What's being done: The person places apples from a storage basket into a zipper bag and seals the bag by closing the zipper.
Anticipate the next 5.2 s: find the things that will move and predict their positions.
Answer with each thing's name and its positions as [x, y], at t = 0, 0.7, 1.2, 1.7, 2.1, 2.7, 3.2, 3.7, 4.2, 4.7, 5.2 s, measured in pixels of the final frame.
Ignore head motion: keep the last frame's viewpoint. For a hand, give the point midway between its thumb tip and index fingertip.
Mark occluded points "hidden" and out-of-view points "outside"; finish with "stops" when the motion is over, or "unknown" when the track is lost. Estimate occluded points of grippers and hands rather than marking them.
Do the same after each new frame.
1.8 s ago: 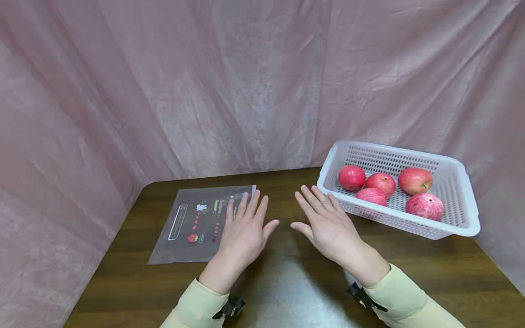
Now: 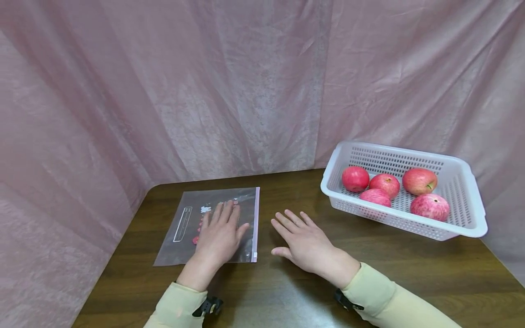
clear plastic zipper bag: [212, 225] [212, 225] [212, 225] [214, 225] [216, 225] [221, 225] [228, 227] [234, 227] [242, 227] stops
left hand: [241, 215] [232, 221] [232, 227] [232, 234] [236, 233] [242, 233] [248, 235] [253, 235] [260, 236] [262, 235] [266, 223]
right hand: [270, 235] [254, 255] [252, 262] [253, 263] [257, 261] [264, 261] [272, 262] [278, 263] [285, 264] [286, 267] [287, 262]

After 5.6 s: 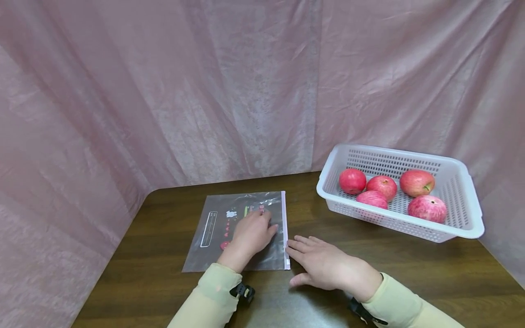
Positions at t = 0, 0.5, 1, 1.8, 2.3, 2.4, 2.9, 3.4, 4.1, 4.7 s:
left hand: [271, 223] [279, 219] [282, 217] [279, 218] [275, 218] [274, 218] [269, 220] [263, 213] [266, 211] [266, 211]
right hand: [285, 266] [286, 263] [289, 262] [288, 265] [286, 263] [286, 261] [284, 243] [278, 234] [274, 238] [277, 233]

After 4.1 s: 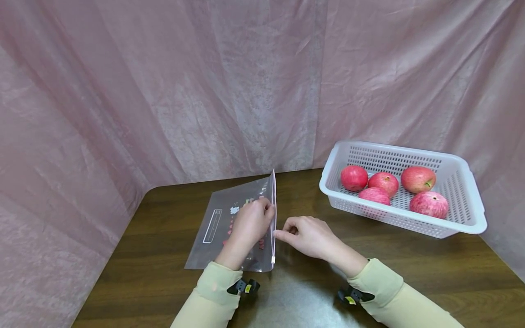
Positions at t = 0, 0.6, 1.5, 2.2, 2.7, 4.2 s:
clear plastic zipper bag: [237, 227] [240, 224] [243, 219] [246, 218] [246, 219] [254, 213]
left hand: [269, 209] [269, 208] [261, 200] [252, 200] [250, 200] [240, 196]
right hand: [278, 236] [280, 230] [279, 222] [284, 224] [283, 225] [290, 226]

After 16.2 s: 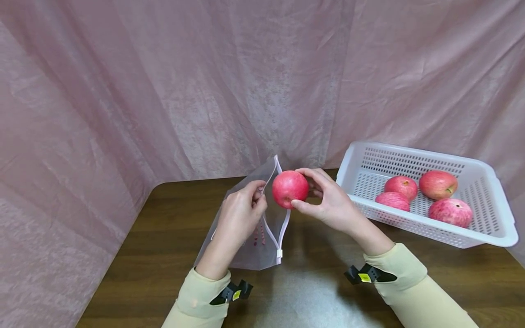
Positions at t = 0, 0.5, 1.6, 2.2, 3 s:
clear plastic zipper bag: [246, 222] [249, 222] [249, 223] [251, 228] [257, 228]
red apple: [290, 190] [286, 195] [288, 213] [285, 226] [274, 227]
right hand: [289, 188] [285, 193] [284, 209] stops

